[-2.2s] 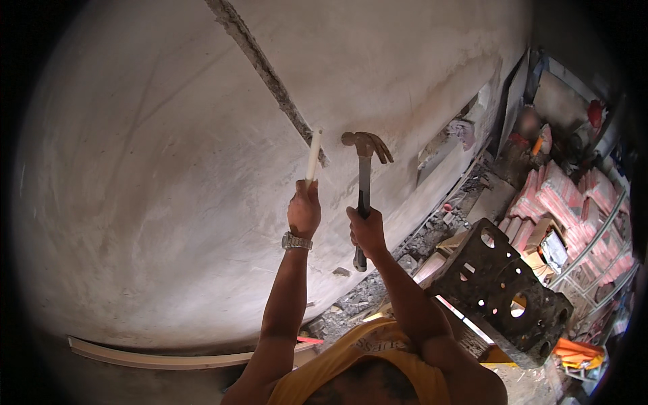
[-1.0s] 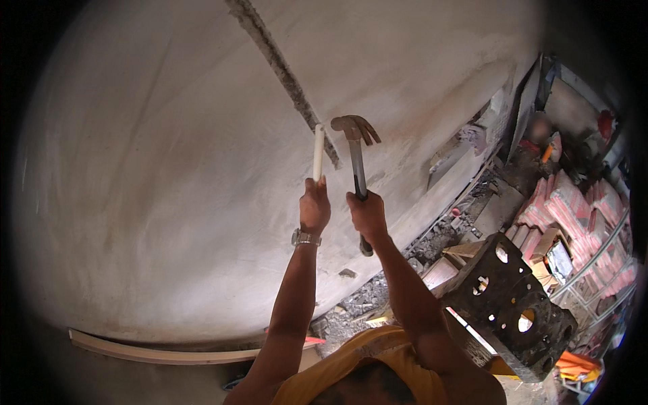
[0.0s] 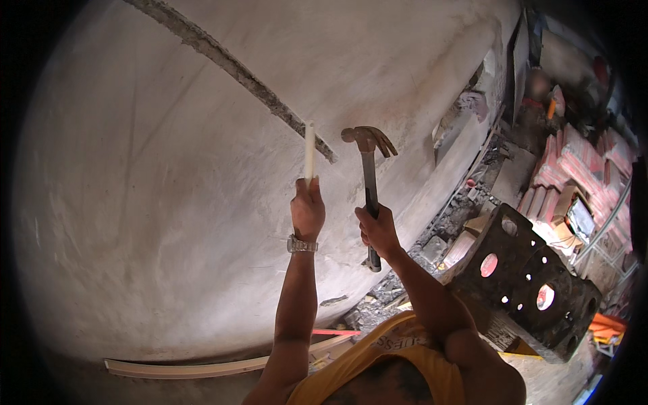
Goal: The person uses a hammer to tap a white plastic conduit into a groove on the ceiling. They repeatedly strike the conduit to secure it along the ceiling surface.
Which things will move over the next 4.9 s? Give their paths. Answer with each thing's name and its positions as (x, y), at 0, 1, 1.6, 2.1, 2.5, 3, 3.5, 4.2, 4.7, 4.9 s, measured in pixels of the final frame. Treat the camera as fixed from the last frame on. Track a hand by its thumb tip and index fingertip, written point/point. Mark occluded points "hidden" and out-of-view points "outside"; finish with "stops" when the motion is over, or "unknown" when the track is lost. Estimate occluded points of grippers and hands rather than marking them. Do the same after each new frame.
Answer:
claw hammer with black grip: (370, 180) (341, 158) (346, 160) (346, 154) (348, 160) (382, 175) (394, 186) (357, 153) (370, 141) (347, 147)
left hand: (317, 180)/(310, 183) (327, 173)/(322, 181) (327, 172)/(324, 180) (328, 170)/(325, 179) (329, 161)/(337, 175) (323, 174)/(317, 181) (318, 175)/(313, 180) (319, 176)/(315, 183) (320, 172)/(317, 181) (322, 167)/(318, 176)
right hand: (357, 211)/(364, 220) (342, 182)/(350, 193) (347, 188)/(356, 196) (346, 178)/(356, 192) (348, 181)/(355, 192) (366, 205)/(376, 214) (340, 179)/(344, 191) (349, 183)/(354, 198) (342, 172)/(346, 189) (341, 169)/(348, 183)

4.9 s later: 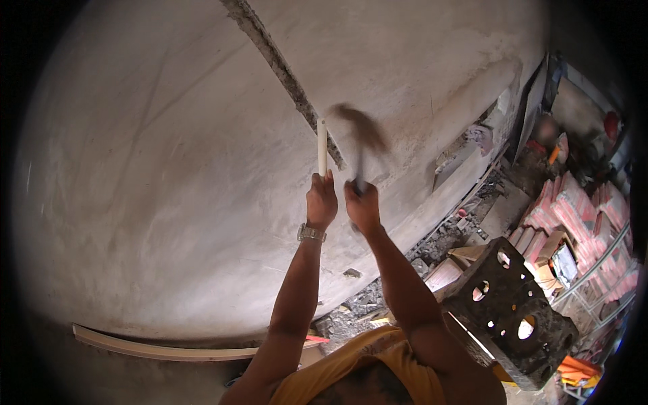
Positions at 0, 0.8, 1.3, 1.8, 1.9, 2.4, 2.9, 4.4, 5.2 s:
claw hammer with black grip: (359, 160) (408, 174) (397, 185) (365, 156) (361, 157) (374, 164) (385, 177) (368, 143) (389, 229)
short white plastic pipe with nail: (322, 149) (328, 152) (327, 149) (333, 145) (328, 150) (344, 151) (329, 146) (329, 142) (356, 255)
left hand: (330, 175)/(324, 182) (333, 176)/(329, 187) (334, 174)/(329, 184) (342, 172)/(338, 179) (341, 178)/(336, 183) (354, 174)/(357, 184) (334, 170)/(332, 181) (338, 168)/(337, 178) (353, 272)/(351, 276)
right hand: (350, 180)/(354, 195) (363, 188)/(369, 203) (359, 182)/(361, 196) (362, 178)/(364, 191) (357, 189)/(362, 201) (362, 194)/(370, 205) (368, 213)/(375, 222) (360, 180)/(368, 192) (380, 263)/(388, 271)

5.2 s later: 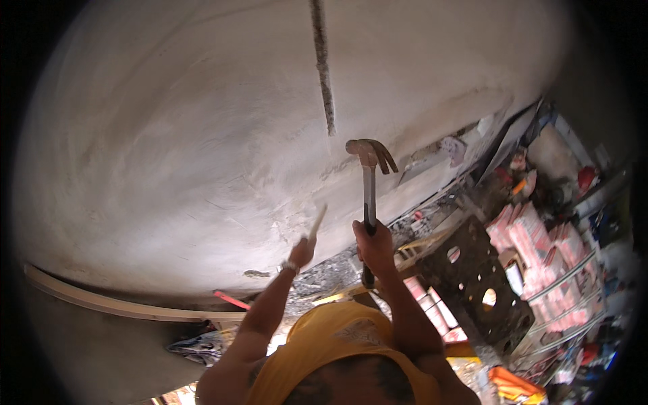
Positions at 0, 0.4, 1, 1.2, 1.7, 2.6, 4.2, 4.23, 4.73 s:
claw hammer with black grip: (370, 192) (460, 213) (476, 231) (476, 232) (476, 230) (536, 210) (366, 134) (365, 159) (364, 120)
short white plastic pipe with nail: (318, 224) (316, 254) (314, 298) (313, 307) (313, 306) (336, 141) (341, 117) (340, 124) (338, 128)
left hand: (313, 240)/(309, 243) (283, 340)/(282, 347) (311, 308)/(309, 315) (312, 317)/(308, 324) (312, 317)/(309, 323) (332, 164)/(333, 170) (346, 142)/(341, 138) stops
right hand: (355, 223)/(361, 233) (434, 275)/(437, 273) (452, 265)/(453, 264) (452, 267)/(454, 264) (451, 267)/(453, 266) (523, 253)/(518, 254) (392, 137)/(393, 132) (392, 139)/(391, 135) (390, 128)/(392, 124)

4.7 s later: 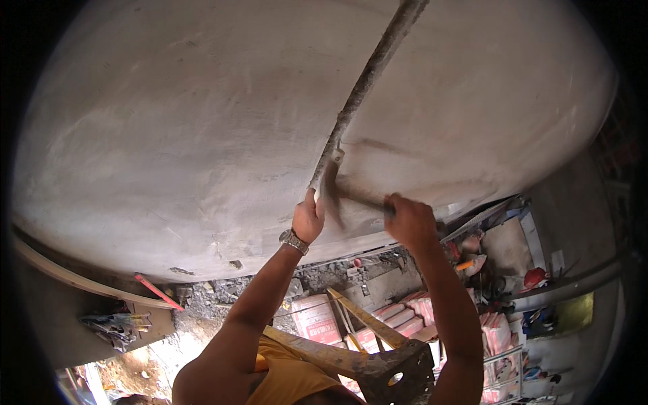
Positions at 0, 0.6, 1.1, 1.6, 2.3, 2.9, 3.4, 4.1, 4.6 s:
claw hammer with black grip: (357, 195) (365, 212) (375, 242) (389, 202) (412, 202) (384, 189) (441, 240) (453, 387) (442, 394)
short white plastic pipe with nail: (323, 180) (329, 173) (334, 175) (343, 173) (340, 172) (342, 170) (317, 217) (279, 268) (289, 238)
left hand: (323, 198)/(318, 191) (327, 198)/(318, 193) (330, 200)/(317, 201) (339, 197)/(326, 201) (338, 196)/(325, 202) (339, 199)/(325, 204) (309, 241)/(299, 242) (270, 287)/(266, 288) (282, 267)/(287, 271)
right hand: (382, 217)/(386, 214) (387, 223)/(391, 219) (388, 237)/(399, 244) (384, 218)/(391, 221) (386, 212)/(392, 221) (376, 209)/(384, 220) (431, 272)/(439, 276) outside outside

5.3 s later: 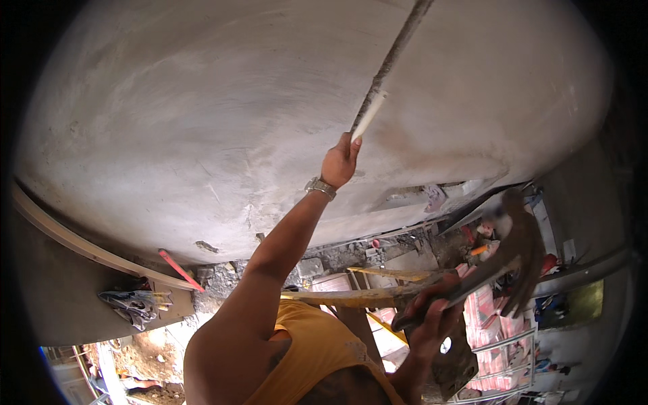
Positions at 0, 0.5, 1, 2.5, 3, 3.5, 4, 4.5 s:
claw hammer with black grip: (476, 281) (446, 191) (404, 190) (382, 134) (369, 134) (390, 199) (436, 194) (379, 150)
short white plastic pipe with nail: (368, 117) (368, 121) (364, 123) (364, 112) (355, 109) (340, 112) (355, 119) (352, 119)
left hand: (360, 141)/(353, 142) (360, 142)/(351, 147) (355, 143)/(345, 148) (357, 135)/(347, 143) (347, 129)/(337, 140) (330, 133)/(326, 153) (343, 141)/(332, 142) (344, 140)/(334, 144)
right hand: (448, 300)/(441, 285) (416, 203)/(391, 189) (384, 183)/(368, 182) (380, 146)/(367, 169) (366, 146)/(352, 165) (379, 203)/(367, 221) (396, 185)/(390, 200) (360, 162)/(354, 177)

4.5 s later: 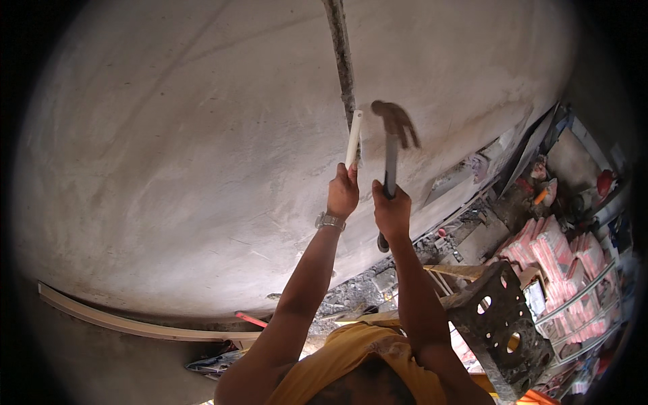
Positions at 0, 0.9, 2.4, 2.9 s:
claw hammer with black grip: (391, 162) (392, 170) (401, 212) (407, 213)
left hand: (355, 165)/(348, 172) (358, 165)/(351, 170) (342, 165)/(340, 181) (341, 170)/(332, 181)
right hand: (377, 184)/(378, 200) (370, 192)/(369, 207) (379, 229)/(381, 239) (386, 229)/(386, 240)

